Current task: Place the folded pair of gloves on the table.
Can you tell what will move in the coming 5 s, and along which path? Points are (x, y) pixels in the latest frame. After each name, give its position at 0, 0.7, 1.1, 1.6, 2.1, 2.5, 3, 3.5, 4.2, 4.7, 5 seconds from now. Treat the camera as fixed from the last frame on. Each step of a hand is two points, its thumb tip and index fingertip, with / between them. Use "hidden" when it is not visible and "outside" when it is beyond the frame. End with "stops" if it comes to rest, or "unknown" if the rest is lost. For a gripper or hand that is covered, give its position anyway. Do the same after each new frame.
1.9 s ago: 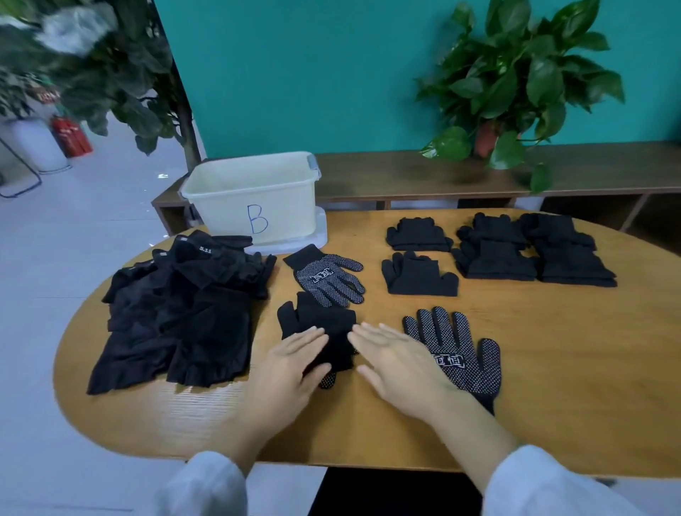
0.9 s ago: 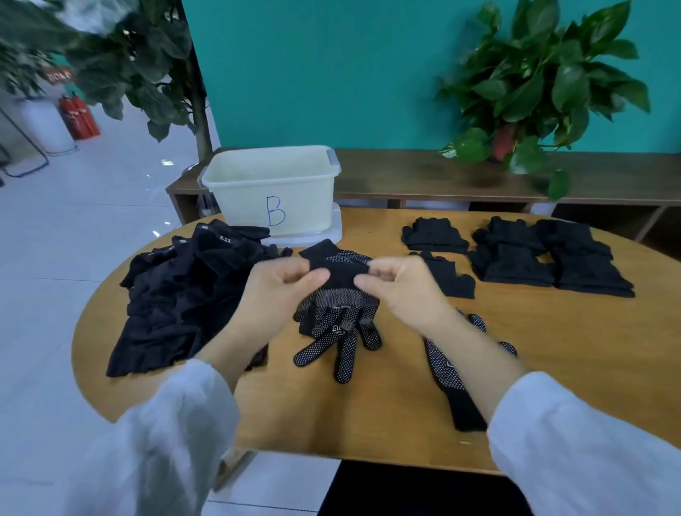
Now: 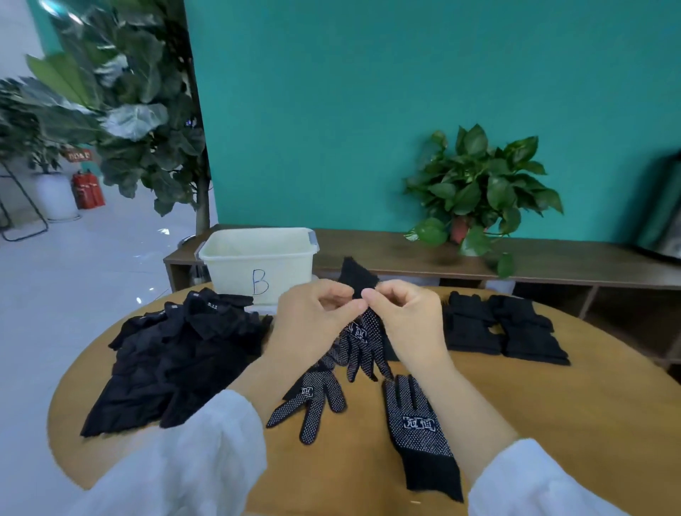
black dotted work glove: (362, 322) (416, 357) (482, 375) (510, 377) (503, 437) (501, 454) (501, 454) (521, 422) stops
left hand: (361, 299)/(358, 294) (414, 308)/(409, 310) (478, 335)/(470, 333) (507, 375)/(515, 370) (498, 459)/(512, 466) (515, 423)/(497, 385) (514, 419)/(495, 382) (448, 410)/(433, 392) (299, 331)/(296, 322) (299, 326)/(287, 314) (299, 327)/(287, 318)
right hand: (366, 290)/(365, 299) (443, 314)/(449, 334) (505, 332)/(539, 355) (536, 380)/(541, 376) (554, 486)/(534, 467) (519, 408)/(512, 383) (528, 415)/(513, 387) (477, 405)/(473, 390) (337, 323)/(336, 324) (311, 317)/(317, 316) (312, 320)/(309, 312)

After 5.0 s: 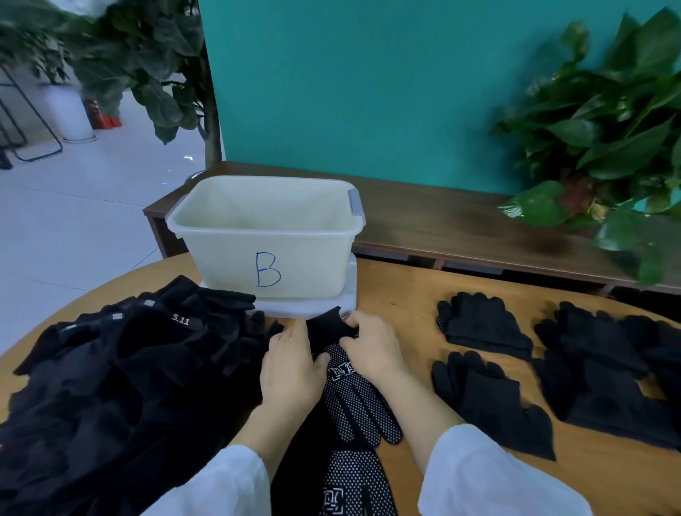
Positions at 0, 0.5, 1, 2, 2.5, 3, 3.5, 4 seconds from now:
black dotted work glove: (346, 372) (351, 357) (438, 451) outside (589, 435) (613, 499) outside outside
left hand: (326, 349)/(308, 330) (325, 318)/(336, 320) (404, 368)/(390, 405) (647, 456)/(596, 469) (594, 388)/(561, 408) (653, 480)/(552, 459) outside outside
right hand: (346, 337)/(342, 320) (357, 313)/(388, 334) (460, 364)/(448, 385) outside (646, 396)/(651, 423) (675, 470)/outside outside outside

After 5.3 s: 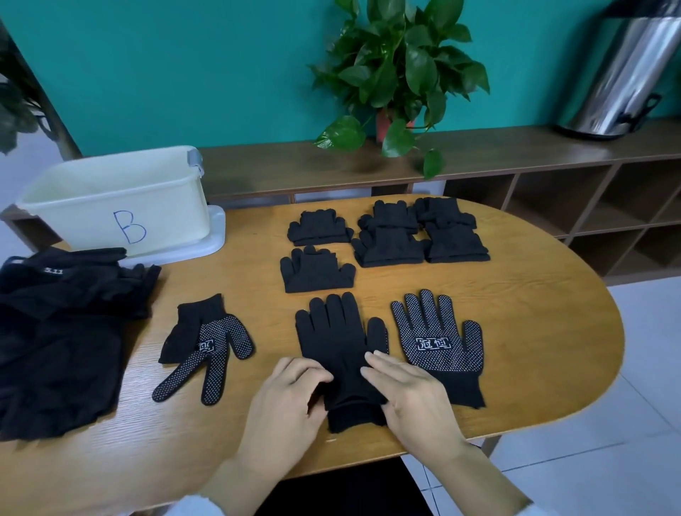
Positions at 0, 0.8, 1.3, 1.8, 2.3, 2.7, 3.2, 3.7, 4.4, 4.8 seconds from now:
black dotted work glove: (343, 351) (342, 359) (344, 367) (315, 395) (321, 380) (324, 390) (317, 402) (316, 381) (313, 371) (316, 369)
left hand: (323, 412)/(333, 382) (326, 403)/(338, 401) (328, 331)/(318, 297) (313, 385)/(303, 349) (319, 421)/(326, 373) (298, 460)/(304, 419) (307, 474)/(309, 459) (298, 420)/(296, 405) (290, 380)/(285, 359) (306, 420)/(304, 359)
right hand: (392, 420)/(364, 378) (398, 424)/(365, 392) (356, 336)/(344, 318) (303, 374)/(318, 324) (326, 395)/(329, 355) (357, 423)/(361, 382) (336, 472)/(337, 418) (347, 421)/(355, 388) (337, 378)/(350, 353) (329, 406)/(340, 359)

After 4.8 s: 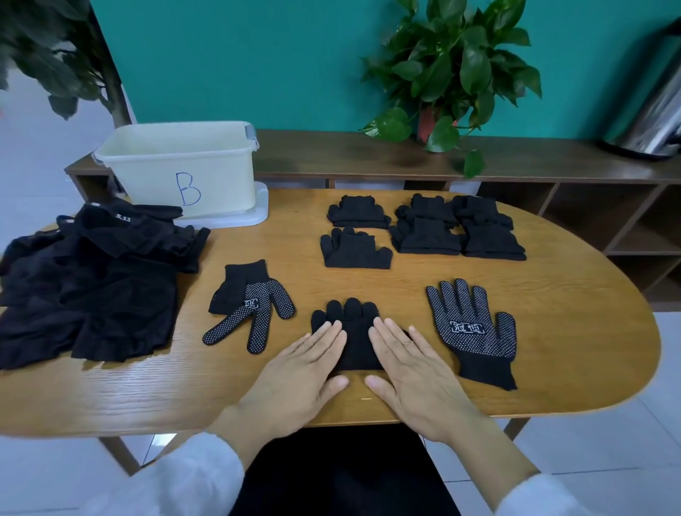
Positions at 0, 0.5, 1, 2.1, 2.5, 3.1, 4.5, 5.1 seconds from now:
black dotted work glove: (354, 335) (354, 329) (358, 320) (354, 254) (355, 247) (359, 241) (358, 236) (358, 236)
black dotted work glove: (249, 303) (249, 303) (249, 303) (249, 303) (249, 303) (249, 303) (258, 313) (258, 288)
left hand: (348, 374)/(344, 324) (345, 347)/(348, 326) (317, 345)/(339, 306) (322, 269)/(342, 242) (334, 258)/(345, 230) (343, 272)/(351, 250) (231, 267)/(227, 265) (235, 252)/(241, 250)
right hand: (366, 368)/(376, 331) (372, 366)/(370, 326) (390, 348)/(374, 305) (378, 266)/(367, 239) (372, 257)/(369, 234) (375, 270)/(370, 246) (255, 267)/(266, 259) (262, 250)/(267, 239)

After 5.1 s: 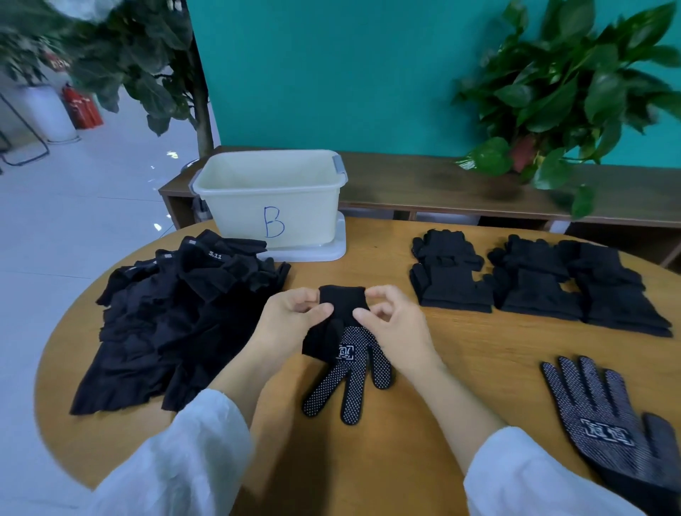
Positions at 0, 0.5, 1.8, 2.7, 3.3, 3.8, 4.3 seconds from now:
black dotted work glove: (344, 343) (425, 346) (655, 293) (617, 425) (619, 438) (633, 444) (623, 456)
left hand: (327, 306)/(332, 304) (404, 323)/(393, 333) (635, 275)/(625, 269) (573, 467)/(605, 461) (579, 463)/(620, 457) (579, 459)/(623, 454) (562, 444)/(605, 423)
right hand: (357, 308)/(361, 294) (443, 312)/(484, 346) (677, 275)/outside (664, 510)/(652, 481) outside/(659, 493) outside/(659, 496) (679, 457)/(645, 427)

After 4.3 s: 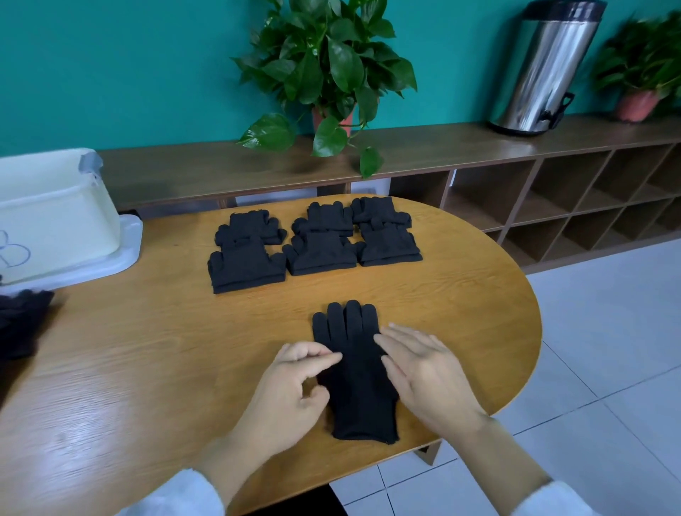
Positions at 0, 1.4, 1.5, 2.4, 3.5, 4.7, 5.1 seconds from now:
black dotted work glove: (356, 370) (255, 379) (257, 379) (258, 390) (241, 357) (239, 345) (249, 344)
left hand: (316, 380)/(344, 349) (243, 416)/(237, 374) (235, 428)/(239, 374) (258, 491)/(253, 396) (225, 374)/(217, 352) (223, 374)/(241, 344) (237, 381)/(240, 331)
right hand: (389, 355)/(378, 340) (278, 390)/(280, 339) (292, 384)/(295, 334) (304, 435)/(284, 392) (270, 361)/(281, 339) (273, 380)/(258, 339) (282, 367)/(257, 332)

